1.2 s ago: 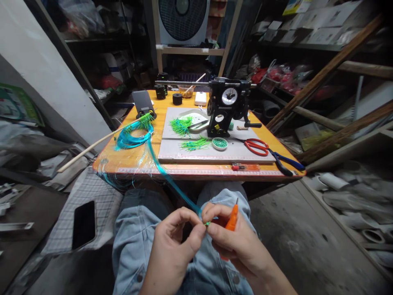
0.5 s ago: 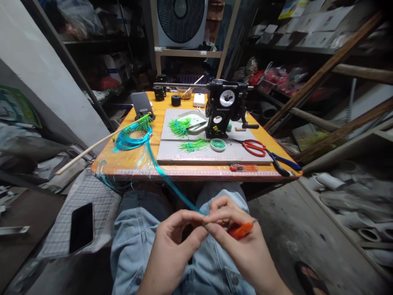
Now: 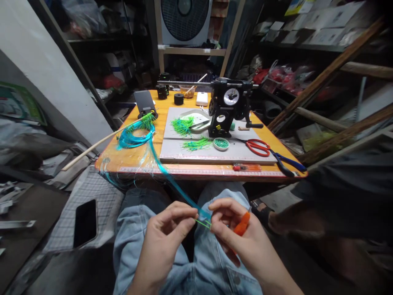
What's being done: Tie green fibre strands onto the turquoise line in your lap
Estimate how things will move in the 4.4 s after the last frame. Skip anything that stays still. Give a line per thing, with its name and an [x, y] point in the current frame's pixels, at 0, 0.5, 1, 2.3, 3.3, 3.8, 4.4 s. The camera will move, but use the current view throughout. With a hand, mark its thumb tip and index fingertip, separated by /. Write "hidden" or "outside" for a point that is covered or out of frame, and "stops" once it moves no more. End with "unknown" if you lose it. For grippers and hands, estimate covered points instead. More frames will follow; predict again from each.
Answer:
orange-handled needle tool: [241, 227] [236, 226] [236, 225] [229, 230] [233, 238] [237, 237] [232, 235]
green fibre strand: [203, 223] [194, 221] [194, 221] [193, 216] [202, 214] [204, 218] [200, 223]
left hand: [196, 218]/[198, 217] [199, 220]/[190, 196] [198, 223]/[189, 198] [188, 215]/[184, 196] [199, 225]/[205, 224] [199, 224]/[204, 226] [197, 221]/[196, 226]
right hand: [211, 221]/[209, 211] [204, 222]/[209, 219] [203, 222]/[211, 220] [208, 218]/[203, 216] [209, 224]/[205, 229] [210, 223]/[210, 232] [207, 224]/[207, 235]

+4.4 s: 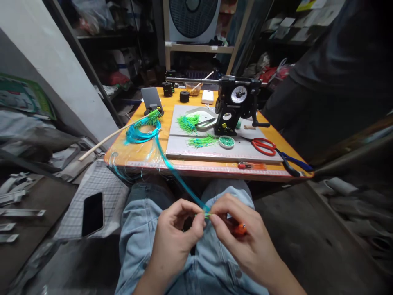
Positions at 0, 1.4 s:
orange-handled needle tool: [238, 228] [207, 221]
green fibre strand: [206, 216] [196, 213]
left hand: [203, 214]/[202, 219] [194, 208]/[193, 213]
right hand: [213, 217]/[213, 227] [213, 224]/[196, 216]

